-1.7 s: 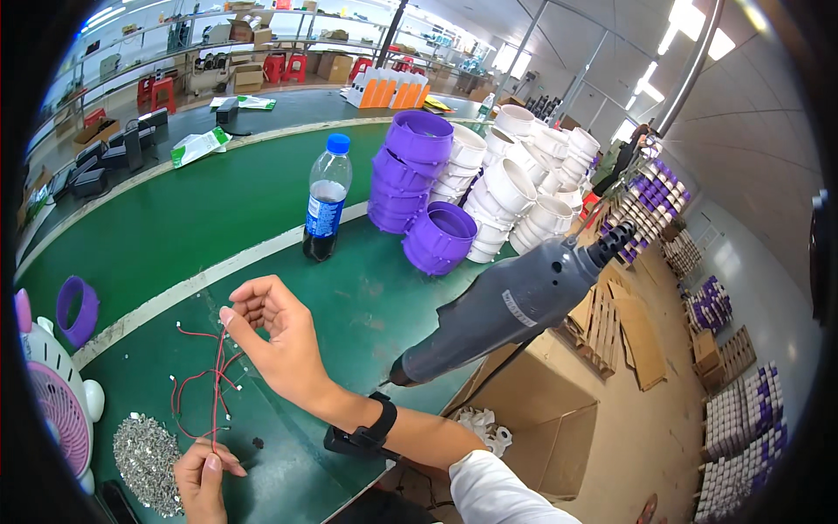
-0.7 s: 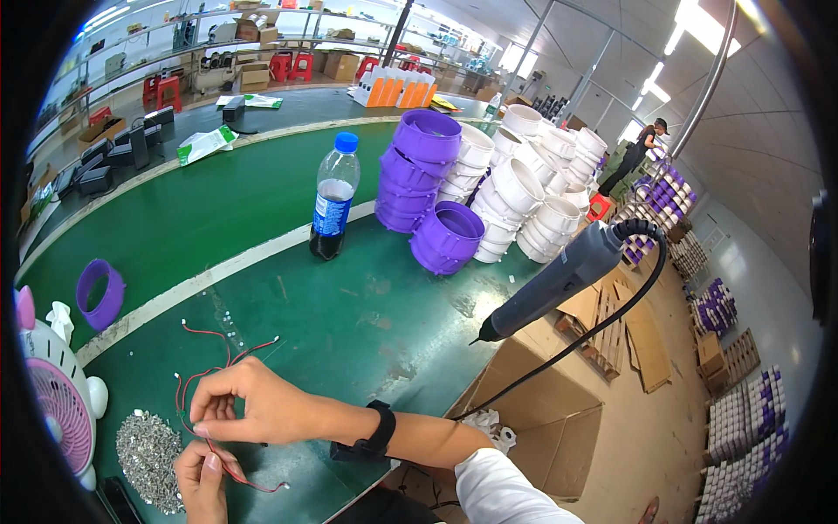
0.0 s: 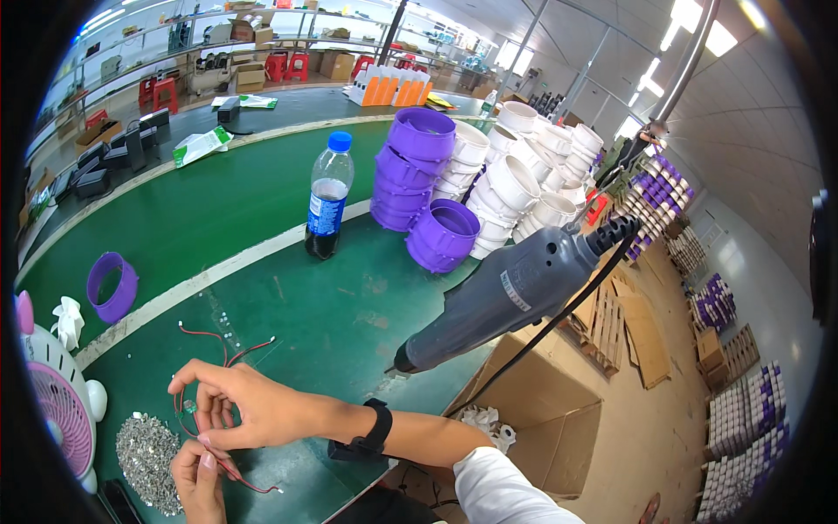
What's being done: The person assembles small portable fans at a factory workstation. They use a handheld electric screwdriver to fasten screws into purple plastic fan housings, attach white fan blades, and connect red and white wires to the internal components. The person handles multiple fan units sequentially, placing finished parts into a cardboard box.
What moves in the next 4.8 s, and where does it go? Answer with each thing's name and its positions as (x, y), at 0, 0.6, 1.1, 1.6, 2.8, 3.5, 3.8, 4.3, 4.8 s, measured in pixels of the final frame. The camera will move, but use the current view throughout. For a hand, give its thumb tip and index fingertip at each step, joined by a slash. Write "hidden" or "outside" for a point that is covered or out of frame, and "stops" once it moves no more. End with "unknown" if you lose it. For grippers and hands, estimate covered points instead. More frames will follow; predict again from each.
red wire with connector: (229, 470) (231, 467) (228, 470) (242, 469) (228, 471) (243, 466) (249, 463) (259, 459) (278, 443)
left hand: (203, 450)/(214, 459) (205, 450)/(212, 455) (211, 457)/(206, 449) (222, 461)/(213, 447) (210, 456)/(209, 446) (179, 445)/(171, 424) (177, 446)/(171, 430) (231, 447)/(230, 436) (248, 445)/(250, 433)
right hand: (210, 442)/(180, 391) (211, 448)/(179, 396) (212, 448)/(180, 399) (210, 445)/(181, 396) (197, 440)/(177, 396) (170, 439)/(152, 408) (180, 436)/(169, 411) (217, 433)/(197, 408) (223, 416)/(207, 387)

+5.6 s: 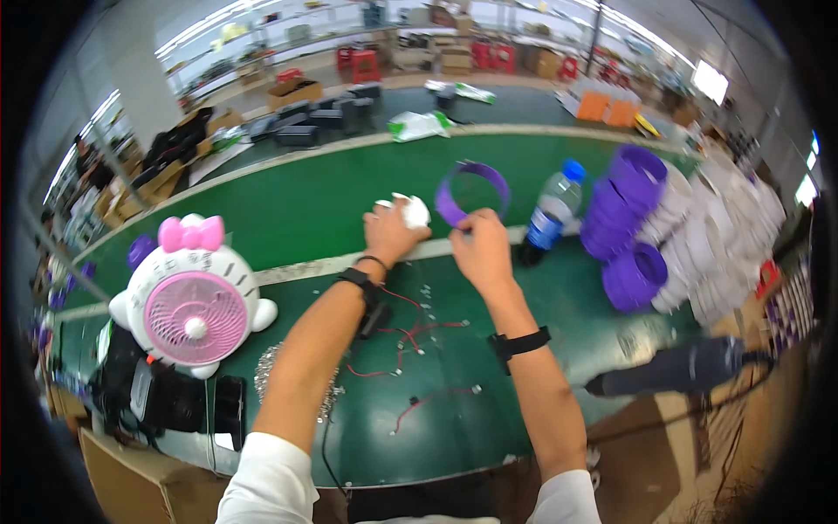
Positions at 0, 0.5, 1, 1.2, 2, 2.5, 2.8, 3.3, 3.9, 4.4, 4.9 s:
purple plastic ring housing: (473, 195) (467, 303) (491, 401) (474, 420) (414, 394) (413, 392) (415, 393) (415, 392) (405, 403) (418, 393) (417, 393)
white fan blade: (409, 212) outside hidden hidden hidden hidden hidden hidden hidden hidden hidden
gray electric screwdriver: (674, 368) (674, 368) (674, 368) (674, 368) (645, 373) (517, 420) (516, 417) (535, 419) (549, 424) (542, 419) (547, 425)
left hand: (426, 232)/(404, 204) outside/(626, 515) (453, 431)/(429, 383) (437, 398)/(453, 370) (445, 429)/(447, 418) (450, 431)/(450, 418) (450, 430)/(451, 419) (452, 432)/(453, 418) (394, 422)/(385, 412) (441, 437)/(436, 425) (441, 437)/(436, 426)
right hand: (457, 235)/(463, 229) (441, 341)/(447, 341) (434, 463)/(446, 444) (453, 499)/(464, 488) (627, 357)/(644, 317) (465, 418)/(484, 398) (463, 415)/(484, 396) (465, 420)/(494, 402) (477, 438)/(497, 403) (453, 433)/(477, 405) (446, 442)/(476, 409)

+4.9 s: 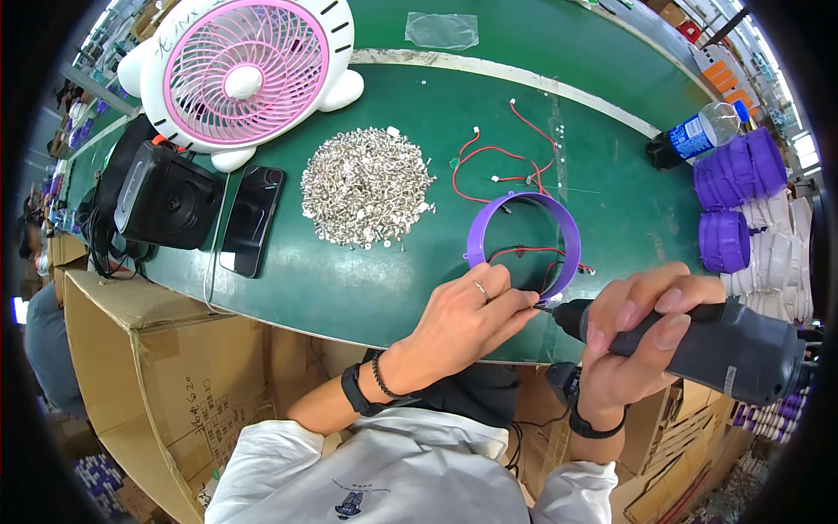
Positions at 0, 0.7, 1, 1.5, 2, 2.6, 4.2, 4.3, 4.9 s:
purple plastic ring housing: (524, 245) (526, 246) (528, 249) (536, 252) (538, 255) (661, 266) (698, 246) (710, 244) (745, 243)
gray electric screwdriver: (700, 341) (701, 349) (728, 345) (795, 347) stops
red wire with connector: (481, 149) (481, 149) (481, 149) (481, 149) (481, 149) (481, 149) (497, 155) (496, 153) (506, 158)
left hand: (527, 313)/(532, 296) (528, 317)/(531, 301) (514, 297)/(510, 284) (447, 250)/(468, 209) (516, 313)/(544, 305) (500, 236)/(518, 223) (461, 173)/(463, 159) stops
right hand: (675, 325)/(672, 288) (647, 336)/(662, 294) (743, 332)/(746, 300) (606, 319)/(649, 283) (541, 306)/(562, 285) (653, 296)/(674, 281) (685, 262)/(692, 260) (699, 267)/(705, 263) (735, 266)/(749, 255)

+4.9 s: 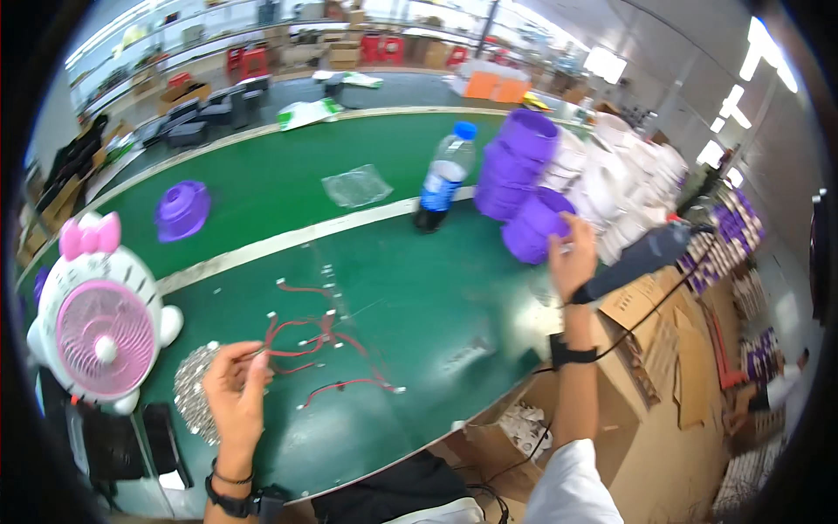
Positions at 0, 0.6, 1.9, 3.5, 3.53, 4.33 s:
red wire with connector: (291, 324) (281, 323) (246, 337) (242, 337) (243, 337) (246, 345)
left hand: (260, 359)/(256, 349) (252, 360)/(251, 350) (224, 356)/(223, 342) (240, 360)/(238, 347) (241, 360)/(239, 347) (234, 361)/(240, 358)
right hand: (552, 239)/(559, 220) (518, 342)/(505, 348) (289, 338)/(293, 332) (280, 328)/(292, 327) (281, 329)/(292, 328) (281, 336)/(289, 332)

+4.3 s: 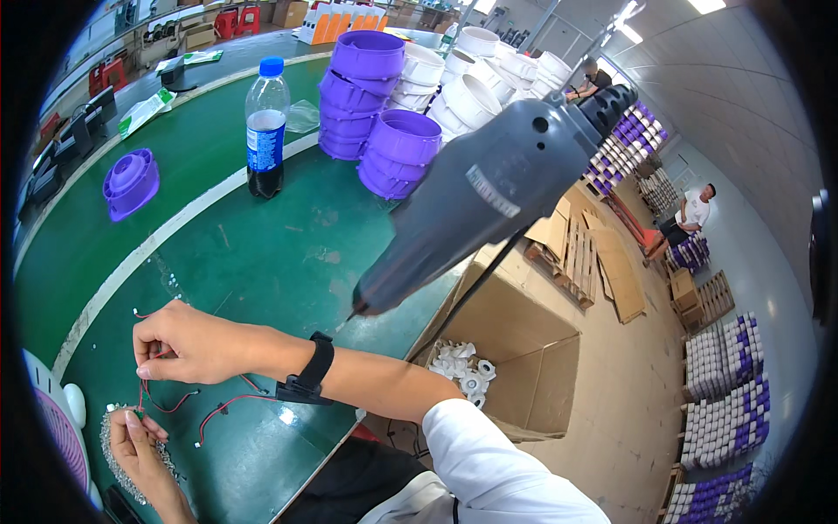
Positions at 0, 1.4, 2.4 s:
right hand: (146, 374)/(154, 365) (143, 373)/(157, 368) (155, 400)/(161, 388)

